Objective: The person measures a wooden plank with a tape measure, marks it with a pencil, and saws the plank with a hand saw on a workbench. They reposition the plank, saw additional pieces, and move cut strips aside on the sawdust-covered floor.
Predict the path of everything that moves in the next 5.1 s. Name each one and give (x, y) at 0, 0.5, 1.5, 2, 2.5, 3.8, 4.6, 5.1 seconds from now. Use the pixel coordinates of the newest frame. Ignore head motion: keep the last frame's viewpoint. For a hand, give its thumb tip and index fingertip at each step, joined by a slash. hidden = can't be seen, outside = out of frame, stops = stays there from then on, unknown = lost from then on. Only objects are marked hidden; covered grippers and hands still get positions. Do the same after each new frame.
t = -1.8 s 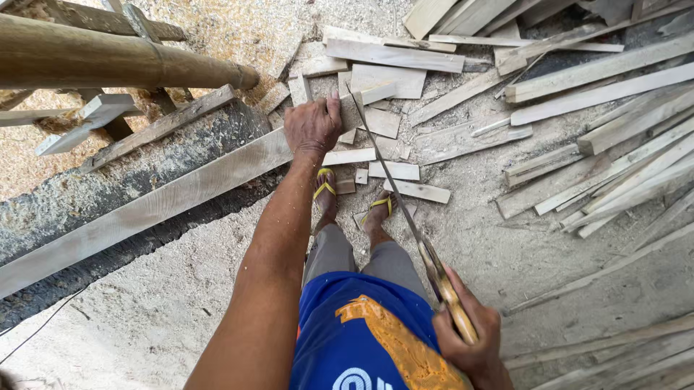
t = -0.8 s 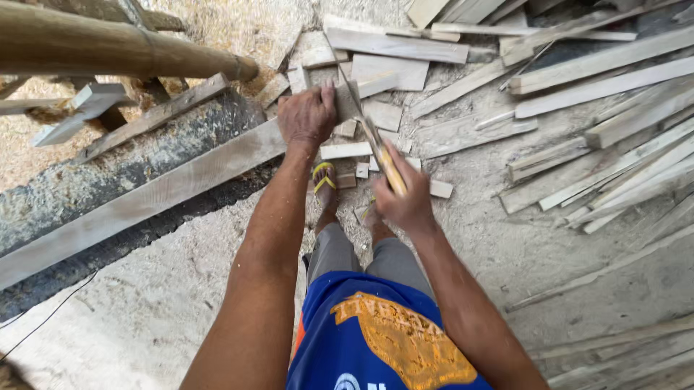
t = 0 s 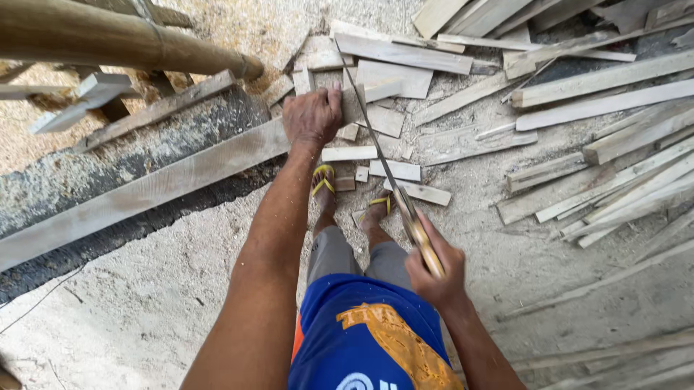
hand saw with wooden handle: (385, 168) (360, 121) (217, 114) (186, 194) (199, 258) outside outside outside
long pale wooden plank: (173, 182) (172, 179) (30, 246) (37, 246) (156, 306) outside outside outside
left hand: (336, 85)/(329, 109) (338, 83)/(329, 111) (129, 241)/(85, 194) (94, 236)/(65, 208) (141, 322)/(147, 289) outside outside outside
right hand: (416, 249)/(420, 208) (371, 150)/(375, 126) (211, 209)/(200, 185) (163, 252)/(160, 236) (182, 311)/(161, 291) outside outside outside

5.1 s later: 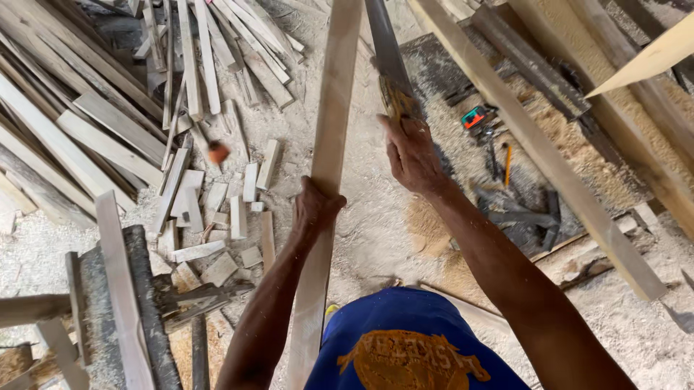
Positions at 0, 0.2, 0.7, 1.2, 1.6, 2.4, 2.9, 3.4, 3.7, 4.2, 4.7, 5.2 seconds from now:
hand saw with wooden handle: (388, 54) (408, 60) (451, 38) outside outside (483, 90) (559, 172) (565, 161) (545, 151) (541, 171) (541, 158) (527, 94)
long pale wooden plank: (324, 190) (337, 169) (346, 125) (352, 26) outside (423, 118) (440, 161) (454, 174) (468, 175) (459, 162) (452, 148) (451, 145)
left hand: (340, 200)/(316, 184) (358, 176)/(333, 161) (370, 105)/(347, 100) (379, 3)/outside outside (426, 87)/(433, 88) (447, 158)/(447, 158) (449, 152)/(450, 152) (456, 151)/(458, 151) (463, 157)/(446, 170) (452, 140)/(444, 138) (501, 101)/(494, 109)
right hand: (389, 144)/(381, 122) (410, 145)/(401, 127) (436, 121)/(427, 107) (391, 70)/(396, 56) (402, 51)/(417, 33) (432, 189)/(446, 167) (451, 231)/(491, 219) (479, 218)/(501, 205) (493, 219)/(506, 209) (499, 233)/(515, 223) (520, 216)/(522, 203) (503, 158)/(508, 139)

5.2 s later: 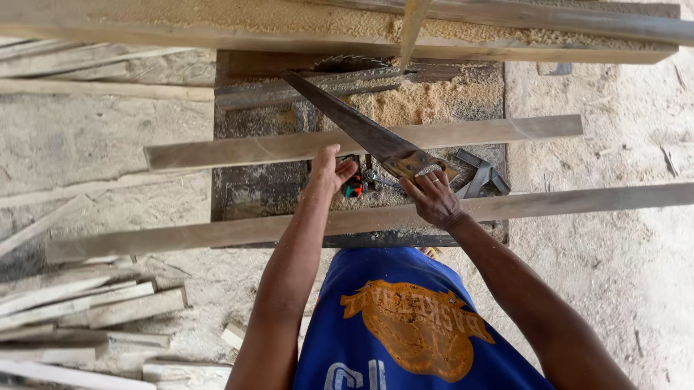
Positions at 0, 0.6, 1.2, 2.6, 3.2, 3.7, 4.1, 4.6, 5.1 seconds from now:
hand saw with wooden handle: (360, 128) (374, 115) (340, 104) outside outside outside outside outside outside
shorter brownish wooden plank: (369, 141) (362, 142) (305, 155) outside outside outside outside outside outside
left hand: (344, 143)/(346, 151) (324, 127)/(314, 144) (298, 137)/(273, 165) outside outside outside outside outside outside
right hand: (414, 189)/(401, 179) (407, 181)/(404, 170) (403, 169)/(398, 159) outside outside outside outside outside outside

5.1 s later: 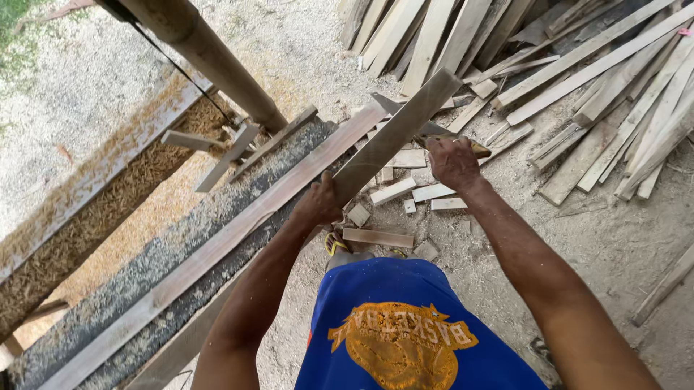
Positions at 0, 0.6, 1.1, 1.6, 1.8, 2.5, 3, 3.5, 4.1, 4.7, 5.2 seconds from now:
hand saw with wooden handle: (428, 130) (378, 146) (420, 120) (386, 106) (348, 108) (347, 90) (334, 92) (323, 90) (340, 76) (343, 100) (341, 104)
shorter brownish wooden plank: (298, 230) (275, 228) (256, 229) (236, 221) (221, 235) (244, 202) (244, 188) (240, 192) (245, 201) (244, 197) (246, 192)
left hand: (338, 215)/(328, 180) (323, 204)/(312, 175) (301, 212)/(294, 183) (278, 209)/(275, 183) (262, 229)/(259, 195) (348, 136)/(332, 115) (331, 113)/(307, 109) (327, 110)/(310, 119) (350, 142)/(338, 116) (352, 148)/(339, 120) (342, 125)/(331, 125)
right hand: (429, 148)/(430, 143) (389, 166)/(390, 163) (432, 144)/(439, 137) (401, 141)/(409, 137) (372, 149)/(378, 141) (382, 129)/(384, 113) (367, 122)/(368, 108) (360, 131)/(360, 109) (378, 103)/(375, 91) (382, 131)/(381, 119) (376, 133)/(376, 122)

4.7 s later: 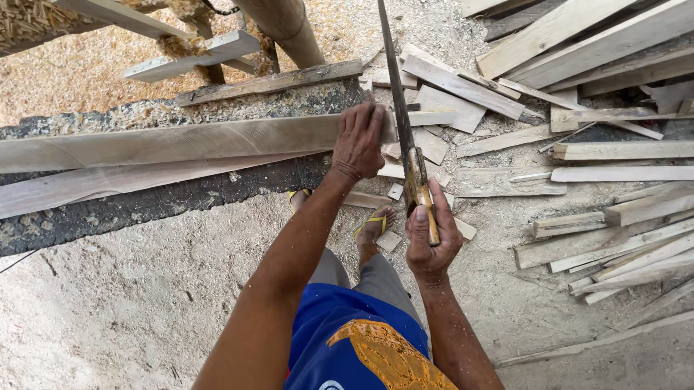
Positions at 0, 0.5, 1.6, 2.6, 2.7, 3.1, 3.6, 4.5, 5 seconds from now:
hand saw with wooden handle: (401, 114) (395, 114) (392, 83) (388, 68) (394, 89) (387, 73) (392, 85) (386, 71) (384, 70)
shorter brownish wooden plank: (195, 142) (202, 132) (197, 131) (199, 127) (205, 128) (196, 129) (193, 130) (184, 134) (180, 135)
left hand: (374, 145)/(381, 101) (380, 109)/(366, 92) (376, 69)/(359, 62) (376, 70)/(358, 65) (375, 71)/(358, 66) (365, 70)/(357, 66) stops
right hand: (423, 208)/(433, 178) (413, 199)/(423, 173) (420, 175)/(429, 148) (413, 151)/(419, 125) (422, 181)/(431, 155) (408, 152)/(414, 128) (412, 168)/(422, 144) (405, 149)/(413, 124) (400, 142)/(406, 118)

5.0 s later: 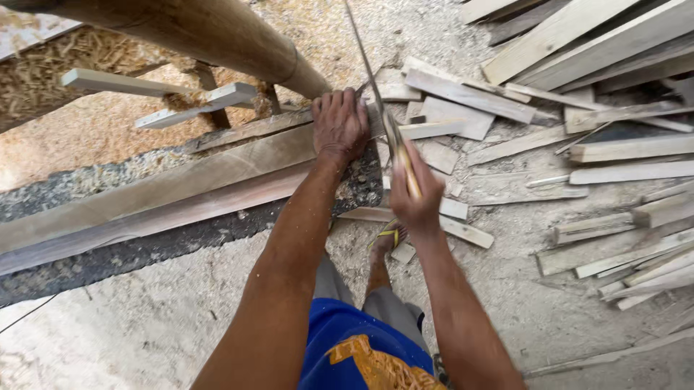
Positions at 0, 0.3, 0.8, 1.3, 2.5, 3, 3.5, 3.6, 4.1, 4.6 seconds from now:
hand saw with wooden handle: (380, 103) (385, 116) (379, 106) (378, 99) (402, 169) (401, 174) (405, 195) (412, 214) (412, 213) (410, 202)
shorter brownish wooden plank: (190, 179) (189, 179) (181, 180) (178, 187) (176, 184) (169, 185) (163, 183) (165, 183) (169, 183) (171, 181)
right hand: (400, 172)/(405, 147) (409, 184)/(412, 159) (404, 176)/(401, 157) (396, 163)/(400, 137) (422, 244)/(433, 215) (420, 252)/(432, 222) (424, 265)/(435, 235) (433, 288)/(443, 258) (431, 276)/(440, 247) (427, 265)/(437, 236)

